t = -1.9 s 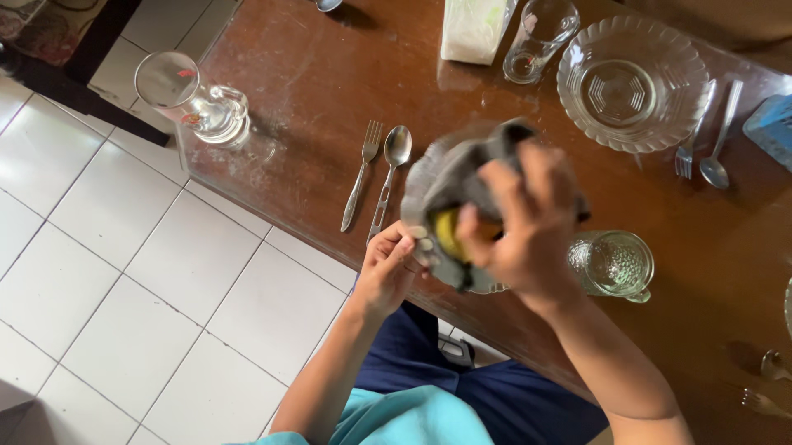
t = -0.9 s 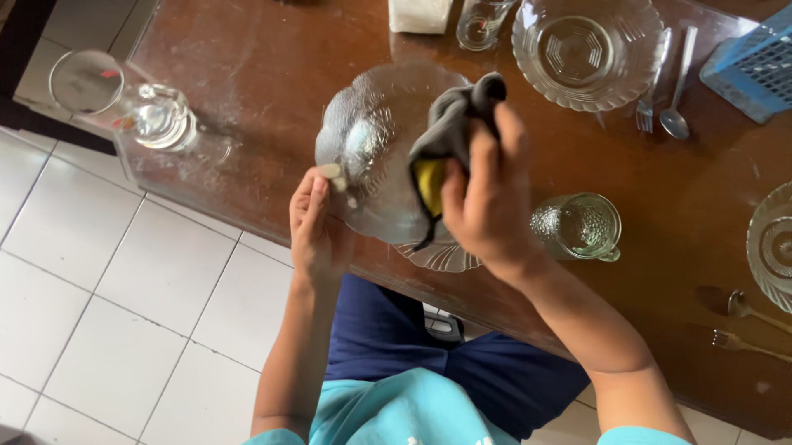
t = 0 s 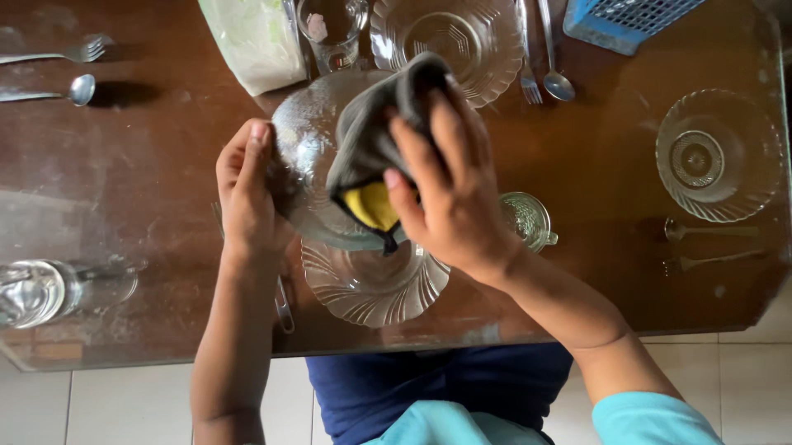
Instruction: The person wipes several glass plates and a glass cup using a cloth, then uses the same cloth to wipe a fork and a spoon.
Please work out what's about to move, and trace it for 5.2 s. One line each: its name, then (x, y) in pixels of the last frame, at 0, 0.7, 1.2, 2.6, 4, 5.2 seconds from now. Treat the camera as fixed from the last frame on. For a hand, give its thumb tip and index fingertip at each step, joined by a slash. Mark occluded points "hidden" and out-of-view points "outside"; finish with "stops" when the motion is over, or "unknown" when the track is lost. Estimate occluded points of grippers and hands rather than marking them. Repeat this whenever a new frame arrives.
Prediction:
frosted scalloped glass plate: (356, 158) (381, 180) (372, 201) (361, 164) (390, 173) (395, 168)
grey and yellow cloth: (384, 142) (364, 153) (373, 156) (393, 142) (355, 168) (407, 173)
left hand: (258, 121)/(274, 145) (295, 153)/(312, 166) (292, 167)/(300, 189) (275, 150)/(293, 161) (296, 153)/(321, 170) (300, 149)/(328, 153)
right hand: (390, 174)/(397, 118) (342, 214)/(336, 178) (384, 164)/(381, 123) (388, 174)/(385, 133) (325, 210)/(308, 190) (363, 245)/(348, 218)

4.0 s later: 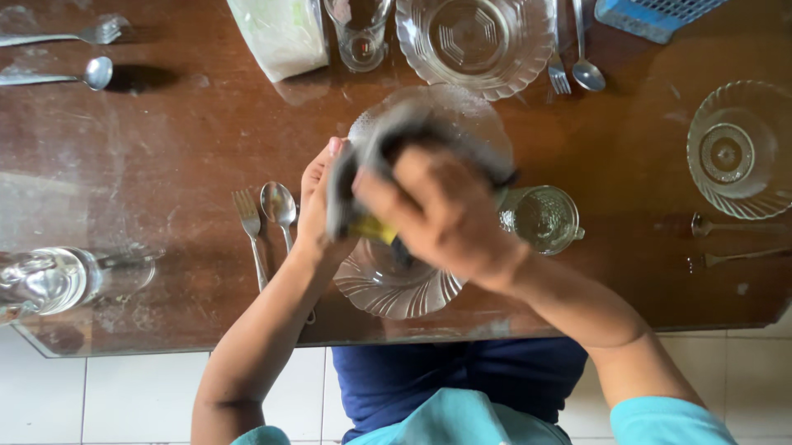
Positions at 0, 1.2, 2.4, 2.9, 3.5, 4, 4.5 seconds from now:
frosted scalloped glass plate: (431, 161) (434, 155) (425, 113) (421, 114) (441, 126) (461, 130) (448, 132)
grey and yellow cloth: (402, 155) (450, 160) (500, 142) (431, 160) (515, 138) (459, 180) (501, 124)
left hand: (333, 138)/(358, 156) (336, 133)/(364, 138) (342, 131)/(331, 101) (365, 178)/(358, 106) (395, 186)/(385, 109) (405, 206)/(391, 118) (399, 198)/(380, 112)
right hand: (367, 199)/(354, 178) (400, 236)/(388, 207) (487, 176)/(494, 153) (438, 203)/(430, 180) (532, 172)/(523, 127) (435, 264)/(418, 181) (492, 162)/(555, 97)

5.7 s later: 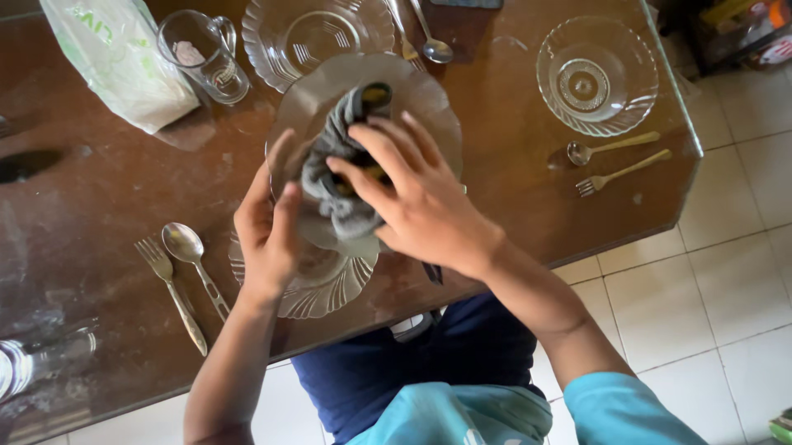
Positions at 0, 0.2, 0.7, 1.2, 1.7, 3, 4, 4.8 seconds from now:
frosted scalloped glass plate: (365, 151) (355, 159) (350, 168) (344, 183) (341, 184) (352, 172) (332, 148) (348, 126)
grey and yellow cloth: (346, 161) (361, 67) (368, 84) (355, 117) (358, 78) (304, 171) (402, 132) (441, 97)
left hand: (295, 181)/(287, 137) (269, 175)/(279, 136) (271, 178)/(286, 145) (272, 187)/(287, 154) (259, 192)/(274, 164) (257, 184)/(261, 157) (265, 190)/(262, 162) (315, 203)/(278, 145)
right hand: (374, 215)/(339, 161) (383, 128)/(337, 88) (388, 150)/(352, 107) (373, 168)/(333, 115) (371, 159)/(326, 130) (334, 234)/(295, 204) (391, 138)/(403, 71) (427, 96)/(450, 52)

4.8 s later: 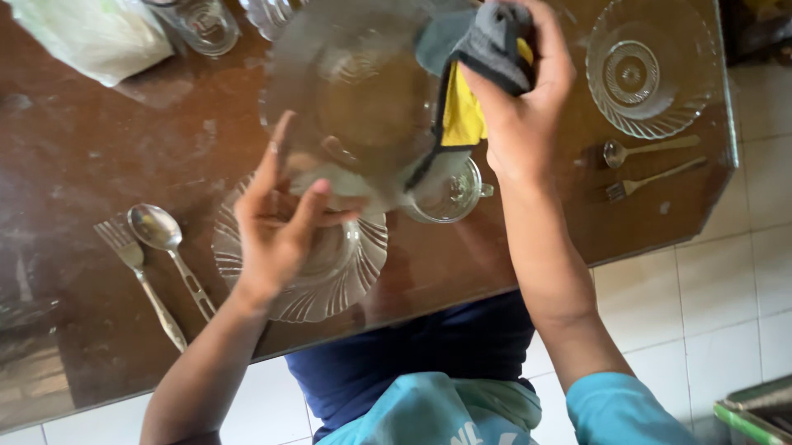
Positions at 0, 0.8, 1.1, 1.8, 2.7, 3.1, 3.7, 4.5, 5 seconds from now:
frosted scalloped glass plate: (369, 96) (332, 95) (341, 95) (368, 114) (351, 91) (359, 89) (386, 103) (358, 99) (353, 94)
grey and yellow cloth: (480, 72) (516, 214) (494, 216) (539, 231) (413, 98) (312, 113) (324, 134) (353, 55) (325, 122)
textured greenish glass mug: (443, 188) (443, 188) (456, 195) (454, 237) stops
left hand: (324, 185)/(283, 112) (298, 176)/(254, 113) (302, 177)/(261, 110) (318, 185)/(289, 122) (302, 173)/(273, 110) (296, 180)/(267, 109) (301, 179)/(291, 110) (296, 174)/(275, 108) (291, 176)/(263, 109)
right hand: (463, 68)/(500, 18) (499, 230)/(502, 180) (475, 219)/(479, 185) (523, 233)/(528, 197) (427, 170)/(399, 100) (339, 216)/(260, 135) (381, 212)/(305, 162) (383, 133)/(320, 77) (359, 202)/(293, 142)

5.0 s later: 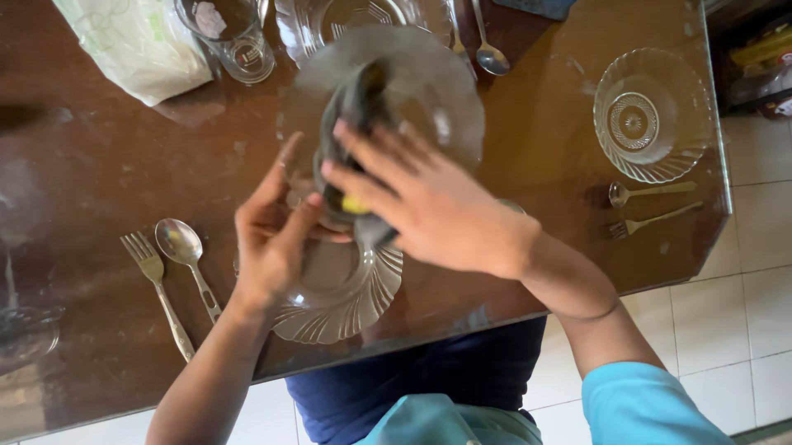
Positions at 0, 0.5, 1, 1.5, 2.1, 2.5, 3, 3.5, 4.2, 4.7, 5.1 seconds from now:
frosted scalloped glass plate: (381, 126) (389, 122) (396, 149) (391, 147) (403, 150) (394, 137) (406, 142) (413, 152) (395, 153) (396, 146) (400, 149)
grey and yellow cloth: (356, 151) (363, 164) (393, 132) (448, 106) (381, 159) (407, 155) (369, 178) (361, 187) (379, 145) (370, 169) (377, 179)
left hand: (319, 198)/(296, 136) (321, 193)/(302, 134) (331, 210)/(317, 150) (325, 205)/(307, 147) (329, 207)/(316, 147) (325, 199)/(307, 142) (339, 200)/(322, 140) (341, 213)/(328, 156) (326, 211)/(308, 152) (322, 208)/(304, 149) (320, 216)/(309, 161)
right hand: (381, 226)/(327, 168) (390, 222)/(330, 165) (417, 205)/(348, 138) (443, 151)/(416, 122) (384, 228)/(364, 146) (436, 210)/(389, 159) (403, 217)/(353, 178) (396, 218)/(345, 202) (380, 178)/(356, 145) (391, 190)/(339, 163) (405, 186)/(358, 144)

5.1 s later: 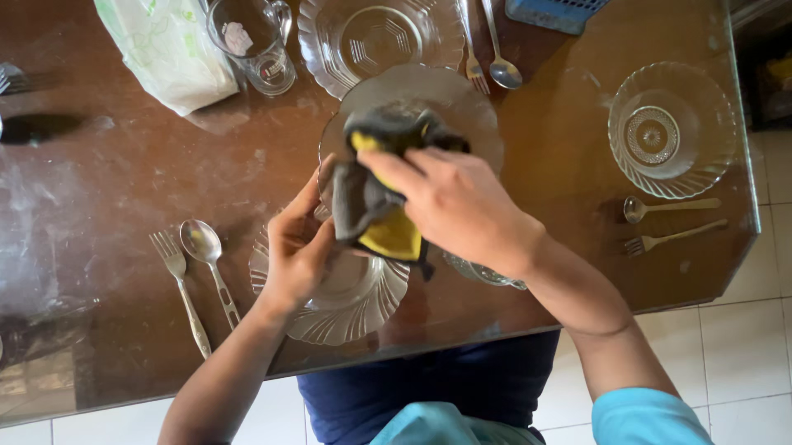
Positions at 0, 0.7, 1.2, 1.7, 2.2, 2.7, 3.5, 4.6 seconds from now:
frosted scalloped glass plate: (411, 156) (397, 156) (377, 145) (404, 163) (393, 173) (370, 156) (373, 149) (395, 140)
grey and yellow cloth: (386, 183) (402, 163) (415, 134) (382, 161) (404, 125) (413, 132) (417, 128) (371, 112)
left hand: (332, 218)/(324, 167) (334, 210)/(320, 153) (316, 200)/(295, 147) (339, 218)/(327, 163) (326, 221)/(313, 169) (310, 210)/(292, 158) (310, 205)/(291, 151) (335, 201)/(314, 150)
right hand: (413, 191)/(368, 150) (421, 186)/(371, 148) (433, 146)/(424, 93) (385, 210)/(345, 182) (418, 151)/(389, 123) (433, 144)/(422, 79) (408, 205)/(397, 124) (359, 173)/(337, 156)

